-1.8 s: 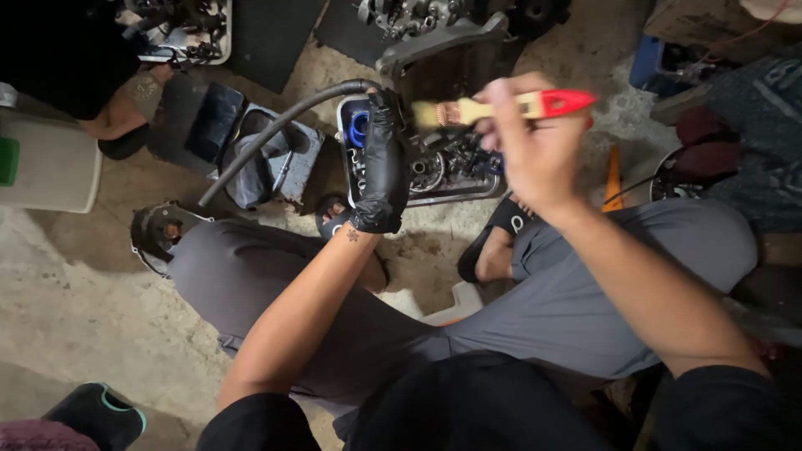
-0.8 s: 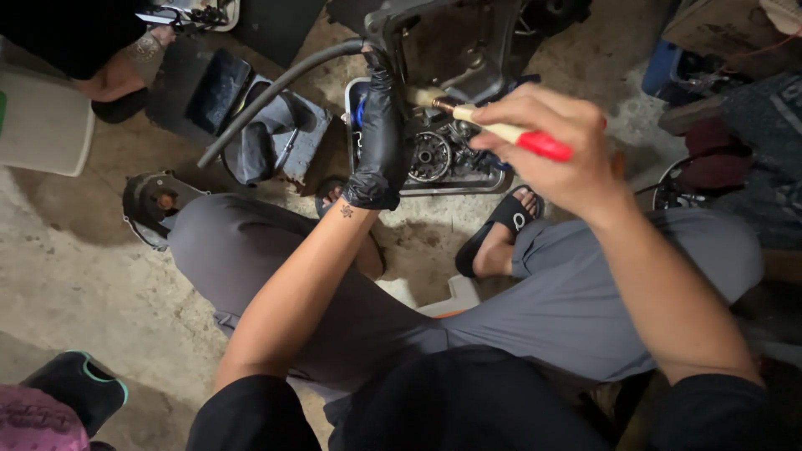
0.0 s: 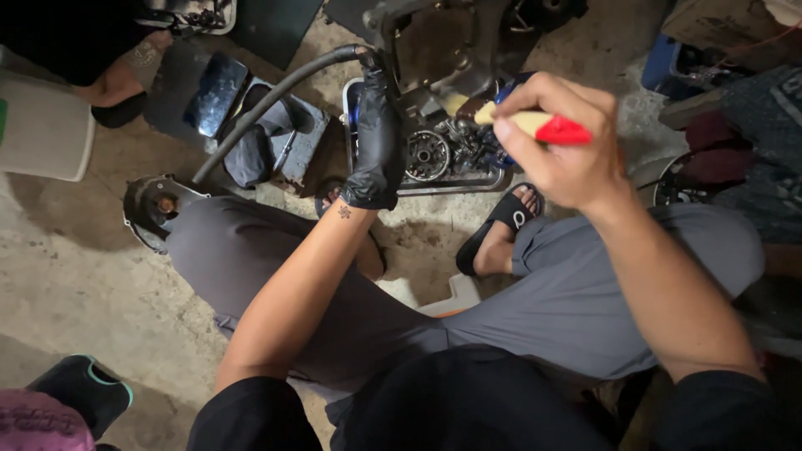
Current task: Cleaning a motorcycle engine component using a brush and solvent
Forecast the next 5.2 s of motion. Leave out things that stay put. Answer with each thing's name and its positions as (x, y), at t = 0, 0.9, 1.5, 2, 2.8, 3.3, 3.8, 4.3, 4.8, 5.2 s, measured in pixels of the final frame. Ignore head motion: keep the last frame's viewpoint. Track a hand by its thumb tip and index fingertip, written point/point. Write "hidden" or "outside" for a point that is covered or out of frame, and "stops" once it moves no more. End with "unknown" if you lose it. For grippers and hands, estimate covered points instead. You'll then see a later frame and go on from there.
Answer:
paintbrush with red-tipped cream handle: (516, 120) (546, 104) (487, 171) (531, 157) (478, 147) (471, 145) (466, 136) (473, 146) (501, 132) (472, 139)
grey metal engine cover with rubber hose: (439, 50) (452, 51) (459, 56) (462, 66) (457, 64) (459, 71) (458, 64) (459, 67) (468, 73) (460, 63)
left hand: (366, 62)/(409, 50) (403, 86)/(420, 72) (402, 85)/(420, 77) (400, 87)/(419, 85) (379, 91)/(400, 102) (398, 82)/(416, 92) (397, 77)/(418, 87) (366, 123)/(385, 128) (373, 122)/(391, 125) (397, 81)/(415, 87)
right hand: (501, 116)/(504, 115) (539, 114)/(541, 100) (485, 174)/(479, 182) (516, 160)/(514, 160) (469, 149)/(459, 144) (460, 149)/(450, 144) (461, 142)/(451, 135) (463, 141)/(453, 138) (494, 118)/(485, 128) (470, 143)/(459, 136)

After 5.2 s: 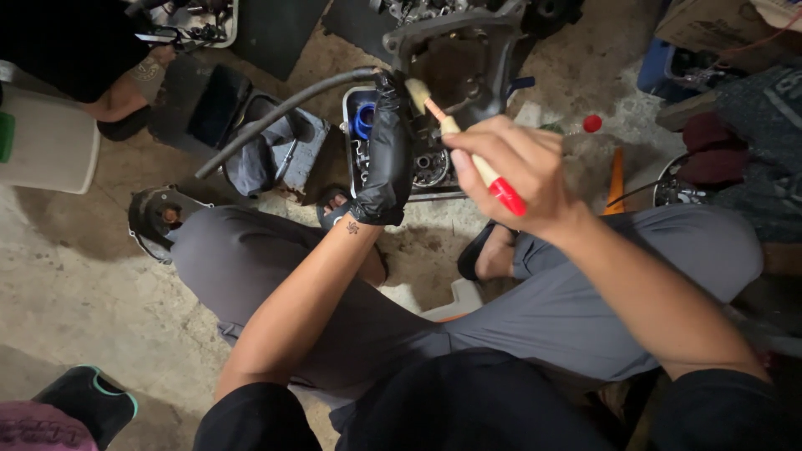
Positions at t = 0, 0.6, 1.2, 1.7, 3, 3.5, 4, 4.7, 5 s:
paintbrush with red-tipped cream handle: (464, 145) (474, 151) (489, 149) (512, 130) (510, 142) (495, 153) (522, 130) (488, 148) (466, 153)
grey metal engine cover with rubber hose: (452, 71) (453, 75) (473, 91) (479, 112) (456, 83) (450, 84) (457, 88) (415, 63) (434, 70)
left hand: (392, 90)/(409, 95) (416, 92)/(427, 91) (438, 117)/(444, 113) (433, 133)/(435, 101) (396, 94)/(406, 91) (395, 94)/(394, 76) (387, 98)/(405, 68) (365, 72)/(400, 67) (385, 78)/(412, 88)
right hand: (461, 149)/(450, 143) (470, 146)/(462, 149) (476, 136)/(476, 149) (505, 95)/(491, 133) (512, 113)/(491, 146) (489, 120)/(476, 148) (521, 96)/(511, 125) (463, 158)/(482, 134) (441, 154)/(457, 140)

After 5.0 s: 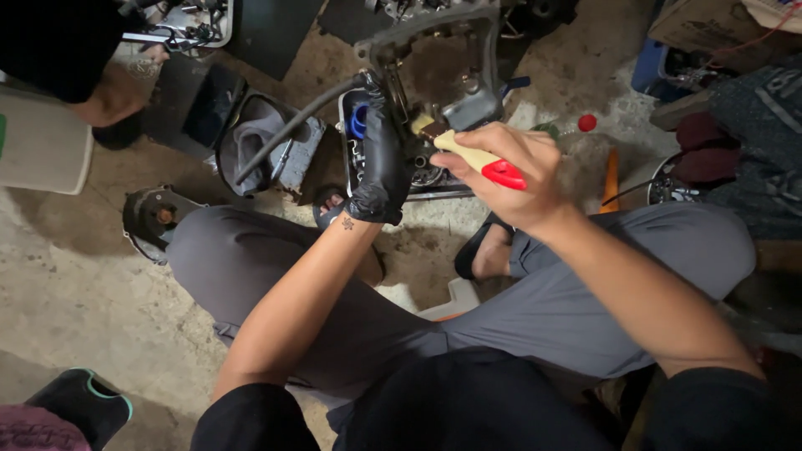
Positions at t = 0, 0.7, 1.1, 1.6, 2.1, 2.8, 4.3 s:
paintbrush with red-tipped cream handle: (466, 152) (477, 143) (535, 103) (475, 114) (482, 107) (483, 129) (558, 115)
grey metal engine cover with rubber hose: (434, 70) (423, 68) (429, 68) (436, 71) (440, 81) (451, 91) (437, 80)
left hand: (384, 78)/(411, 88) (392, 78)/(412, 91) (374, 92)/(406, 89) (376, 96)/(407, 81) (383, 96)/(413, 95) (378, 103)/(405, 95) (388, 91)/(399, 86)
right hand: (442, 153)/(457, 140) (462, 136)/(467, 136) (534, 79)/(534, 95) (465, 122)/(469, 103) (472, 112)/(473, 97) (478, 120)/(471, 115) (550, 106)/(549, 97)

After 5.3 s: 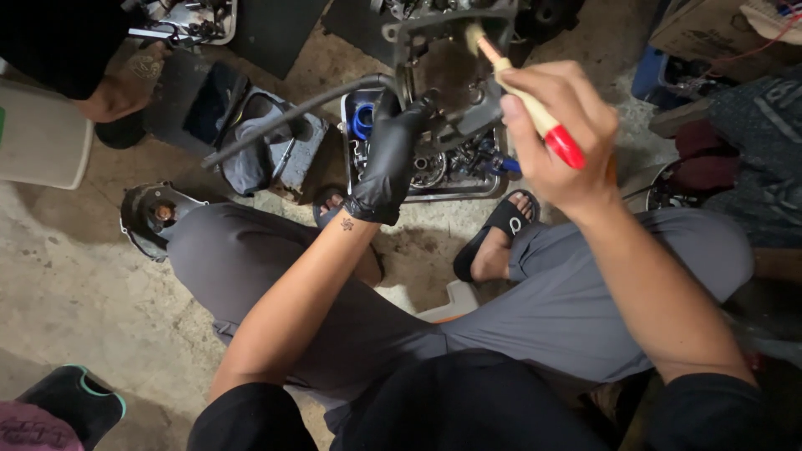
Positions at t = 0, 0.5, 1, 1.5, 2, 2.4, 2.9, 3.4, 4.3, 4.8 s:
paintbrush with red-tipped cream handle: (524, 95) (499, 120) (522, 98) (557, 77) (522, 93) (512, 95) (554, 72) (565, 88) (524, 97) (574, 101)
grey metal engine cover with rubber hose: (451, 78) (464, 82) (467, 91) (476, 105) (477, 113) (477, 113) (479, 110) (471, 103) (466, 101) (461, 93)
left hand: (434, 107)/(412, 78) (436, 108)/(429, 84) (438, 116)/(429, 86) (454, 123)/(445, 101) (448, 132)/(445, 112) (443, 135)/(442, 114) (440, 128)/(435, 118) (441, 119)/(435, 107) (442, 122)/(437, 101) (437, 118)/(438, 117)
right hand: (511, 97)/(512, 82) (491, 116)/(491, 101) (501, 104)/(508, 84) (532, 65)/(553, 68) (500, 80)/(518, 89) (489, 86)/(508, 88) (521, 61)/(542, 69) (543, 67)/(555, 76) (496, 94)/(510, 86) (559, 92)/(571, 82)

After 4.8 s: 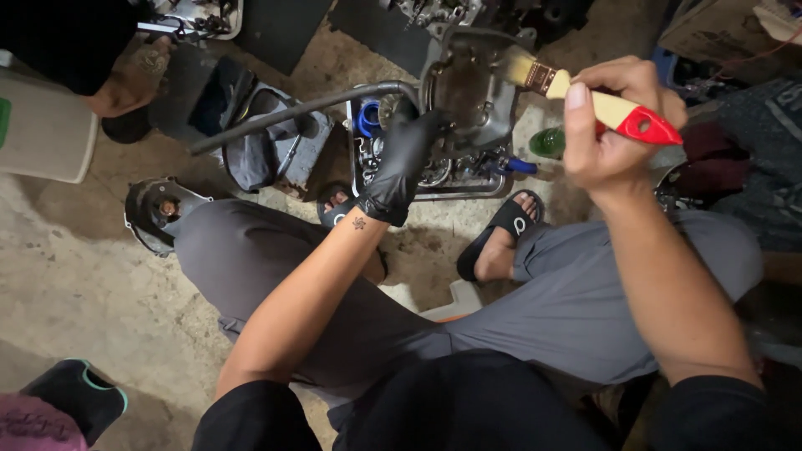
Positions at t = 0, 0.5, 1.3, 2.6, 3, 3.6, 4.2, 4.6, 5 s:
paintbrush with red-tipped cream handle: (589, 100) (533, 105) (535, 99) (549, 89) (546, 93) (541, 121) (558, 106) (555, 87) (548, 114)
grey metal engine cover with rubber hose: (471, 90) (459, 72) (461, 65) (463, 75) (472, 70) (472, 74) (465, 70) stops
left hand: (446, 115)/(447, 115) (432, 96)/(425, 91) (428, 84)/(426, 73) (421, 92)/(417, 75) (429, 89)/(426, 72) (434, 102)/(433, 92) (430, 101)/(420, 72) (429, 103)/(427, 89) (426, 99)/(411, 76)
right hand: (575, 90)/(586, 81) (523, 89)/(529, 99) (520, 84)/(525, 90) (529, 80)/(535, 81) (535, 83)/(542, 81) (531, 95)/(536, 107) (544, 83)/(548, 90) (548, 62)/(539, 81) (524, 84)/(522, 101)

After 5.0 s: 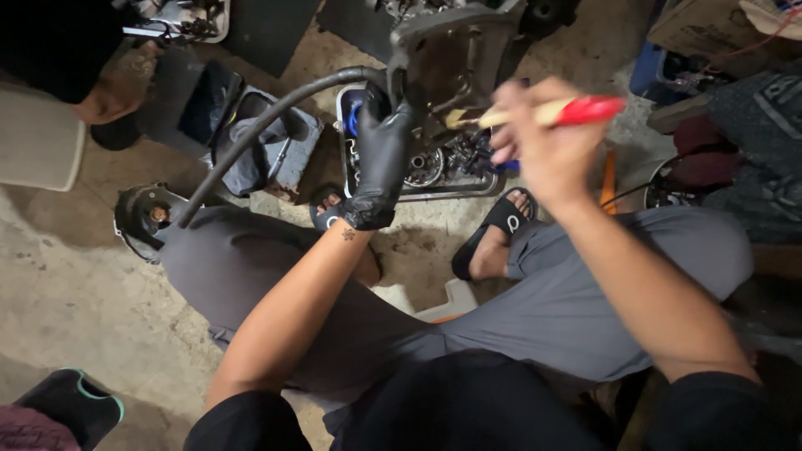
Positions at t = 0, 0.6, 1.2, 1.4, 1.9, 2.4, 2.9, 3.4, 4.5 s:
paintbrush with red-tipped cream handle: (533, 115) (524, 128) (569, 106) (547, 114) (541, 113) (538, 121) (521, 147) (532, 137) (517, 112)
grey metal engine cover with rubber hose: (451, 65) (436, 50) (409, 52) (404, 48) (401, 49) (399, 48) (401, 50) (411, 46) (449, 61)
left hand: (413, 101)/(398, 78) (401, 78)/(392, 64) (382, 68)/(378, 57) (376, 63)/(376, 54) (373, 65)/(373, 51) (370, 66)/(373, 57) (372, 61)/(371, 58) (378, 79)/(367, 57) (399, 91)/(395, 77)
right hand: (508, 86)/(507, 102) (521, 104)/(513, 114) (560, 85)/(549, 94) (544, 101)/(532, 105) (533, 96)/(519, 100) (535, 103)/(520, 116) (514, 124)/(505, 143) (521, 111)/(513, 124) (520, 73)/(498, 104)

